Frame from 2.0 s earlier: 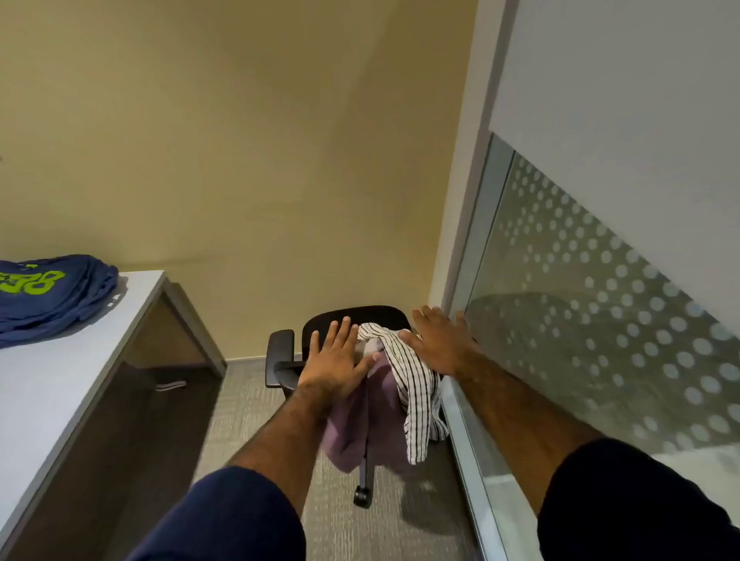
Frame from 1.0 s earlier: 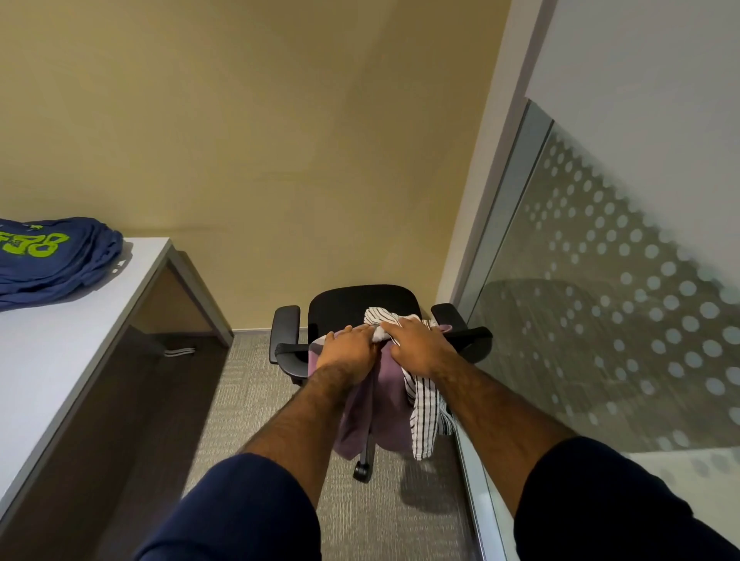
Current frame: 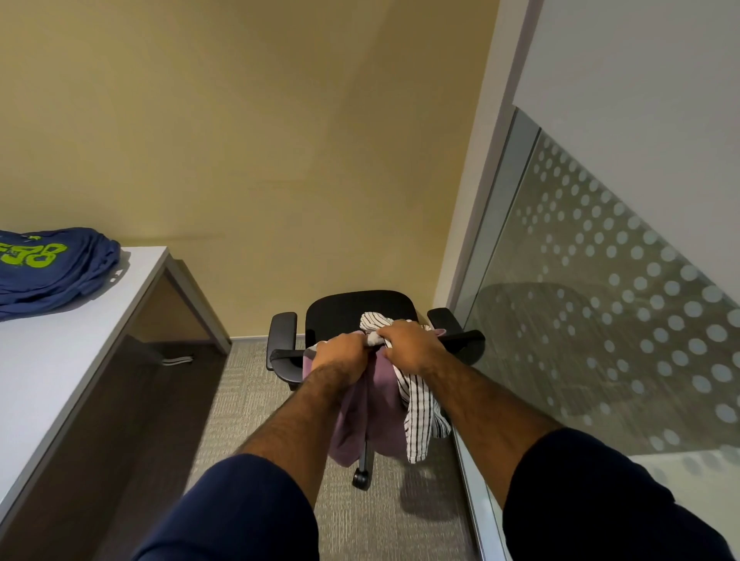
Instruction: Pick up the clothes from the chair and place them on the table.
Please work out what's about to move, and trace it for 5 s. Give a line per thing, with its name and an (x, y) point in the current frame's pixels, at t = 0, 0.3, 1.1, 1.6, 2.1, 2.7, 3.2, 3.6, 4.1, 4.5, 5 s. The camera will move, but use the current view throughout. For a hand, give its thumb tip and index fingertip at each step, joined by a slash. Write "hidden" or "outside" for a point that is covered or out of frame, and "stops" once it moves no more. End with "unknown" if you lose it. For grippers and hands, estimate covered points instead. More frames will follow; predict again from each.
black and white striped towel: (416, 387) (417, 390) (381, 379) (159, 315) outside outside outside outside outside outside outside
mauve cloth with grey stripes: (368, 405) (368, 402) (329, 392) (133, 346) outside outside outside outside outside outside outside
left hand: (369, 344)/(368, 347) (364, 342)/(366, 343) (304, 298)/(308, 297) (76, 245)/(91, 240) outside outside outside outside outside outside outside
right hand: (382, 351)/(377, 338) (383, 345)/(382, 342) (340, 294)/(334, 292) (148, 238)/(136, 235) outside outside outside outside outside outside outside

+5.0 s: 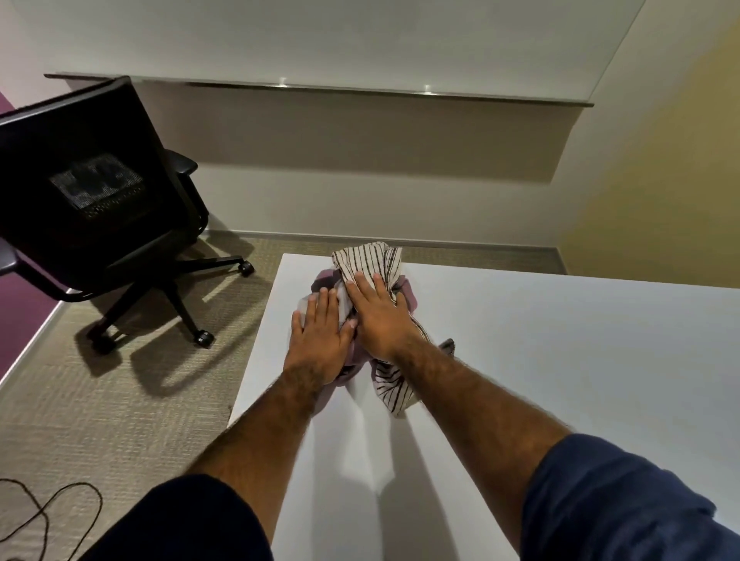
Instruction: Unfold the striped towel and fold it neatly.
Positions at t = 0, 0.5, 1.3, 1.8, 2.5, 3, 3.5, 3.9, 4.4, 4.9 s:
black and white striped towel: (384, 318) (407, 323) (556, 475) (571, 508) (565, 514) (621, 481) (674, 414) (731, 352) outside outside
mauve cloth with grey stripes: (335, 318) (353, 318) stops
left hand: (352, 315)/(332, 290) (357, 337)/(330, 306) (479, 442)/(440, 380) (575, 535)/(532, 459) (579, 472)/(575, 424) (669, 436)/(658, 418) (520, 364)/(516, 360) (582, 231)/(582, 216) outside outside
right hand: (355, 326)/(351, 278) (423, 277)/(404, 234) (602, 455)/(569, 406) outside/(700, 547) (686, 513)/(664, 499) outside outside outside outside outside

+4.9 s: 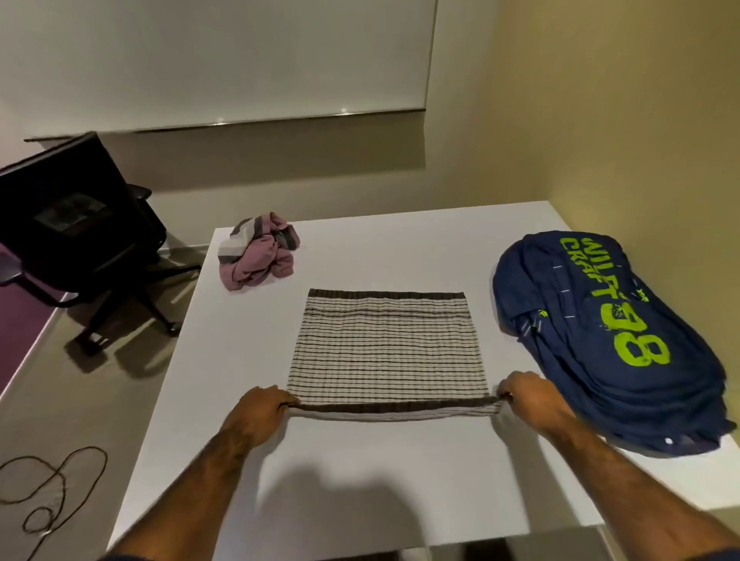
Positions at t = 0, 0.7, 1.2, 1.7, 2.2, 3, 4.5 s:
left hand: (282, 406)/(297, 407) (355, 399)/(343, 369) (374, 395)/(366, 370) (343, 400)/(327, 374) (360, 389)/(349, 363) (334, 351)/(316, 335) (344, 302)/(331, 287)
right hand: (518, 400)/(501, 401) (419, 393)/(437, 368) (384, 397)/(393, 370) (473, 390)/(492, 368) (403, 390)/(408, 361) (441, 343)/(458, 326) (434, 295)/(448, 278)

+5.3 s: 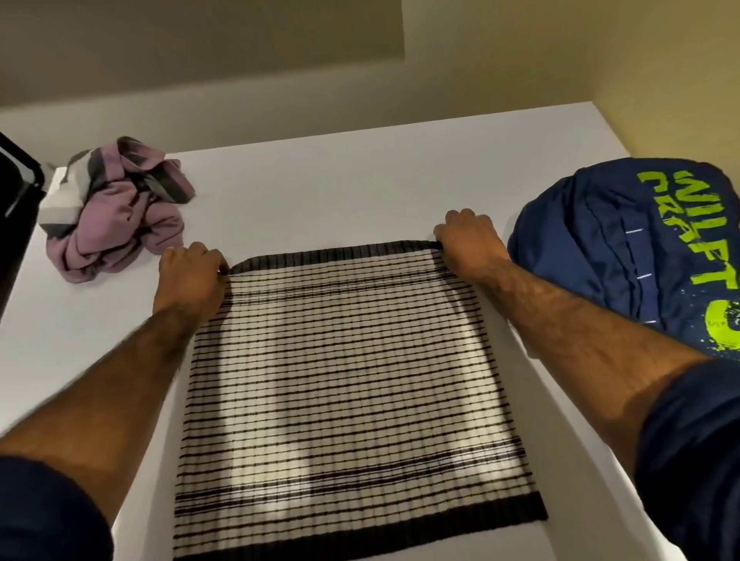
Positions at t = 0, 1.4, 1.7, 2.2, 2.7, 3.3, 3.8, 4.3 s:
black and white striped towel: (350, 387) (350, 474) (348, 468) (353, 450) (353, 450) (353, 450) (353, 450) (355, 438)
left hand: (217, 277)/(220, 273) (163, 533)/(190, 499) outside/(188, 554) (252, 515)/(244, 476) (279, 474)/(269, 424) (286, 429)/(265, 384) (243, 419)/(222, 374) (196, 395)/(202, 382)
right hand: (453, 245)/(445, 240) (576, 489)/(551, 449) (573, 535)/(539, 490) (439, 491)/(448, 449) (423, 460)/(454, 409) (387, 419)/(412, 371) (448, 389)/(474, 345) (486, 360)/(465, 336)

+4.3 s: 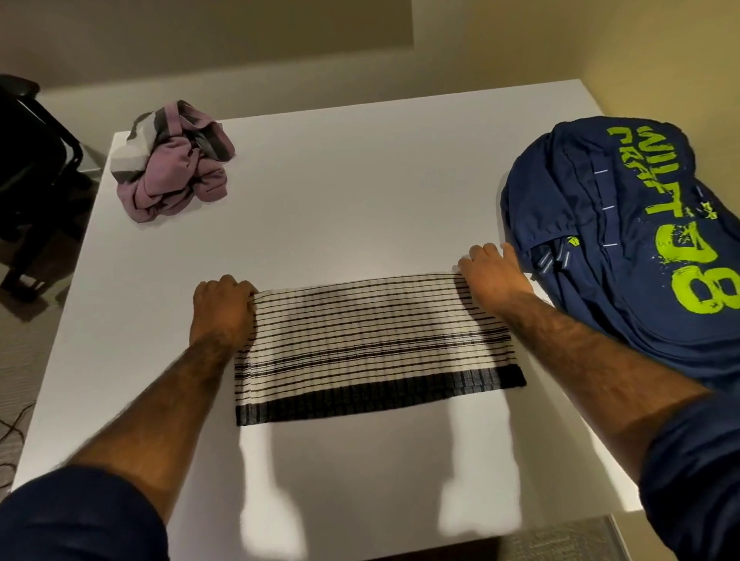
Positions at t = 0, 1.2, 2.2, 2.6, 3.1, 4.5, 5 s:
black and white striped towel: (372, 345) (378, 371) stops
left hand: (245, 305)/(249, 297) (223, 426)/(234, 415) (344, 388)/(337, 351) (313, 376)/(301, 343) (287, 378)/(259, 343) (302, 376)/(291, 338) (283, 357)/(265, 320)
right hand: (481, 280)/(464, 263) (558, 400)/(536, 379) (350, 398)/(355, 357) (396, 374)/(410, 334) (468, 357)/(485, 318) (466, 340)/(483, 300) (464, 322)/(480, 283)

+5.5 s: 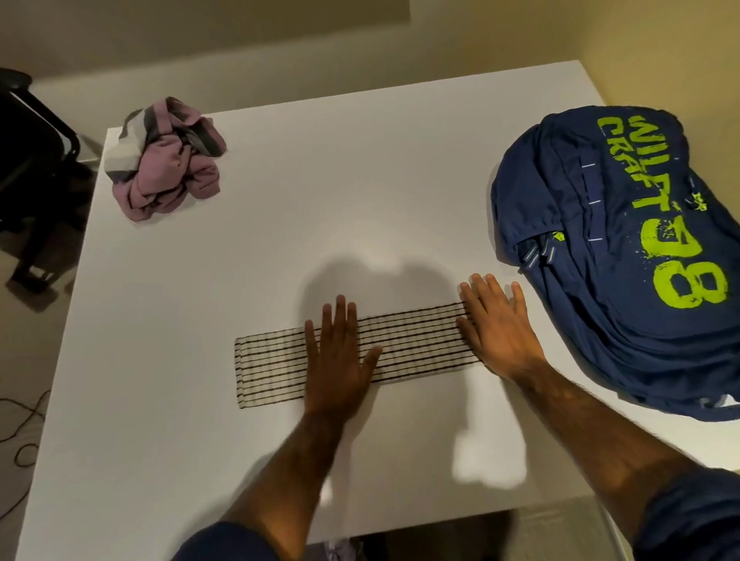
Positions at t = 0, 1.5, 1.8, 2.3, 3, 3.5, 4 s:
black and white striped towel: (376, 350) (312, 355) (317, 349) (319, 347) (321, 353) stops
left hand: (375, 345)/(350, 307) (233, 393)/(218, 357) (238, 398)/(226, 361) (229, 391)/(218, 353) (270, 366)/(262, 332) (275, 357)/(267, 323) (278, 361)/(265, 326)
right hand: (461, 315)/(466, 286) (302, 323)/(309, 292) (242, 342)/(244, 319) (228, 326)/(244, 314) (289, 360)/(313, 322) (305, 341)/(325, 304) (324, 346)/(345, 309)

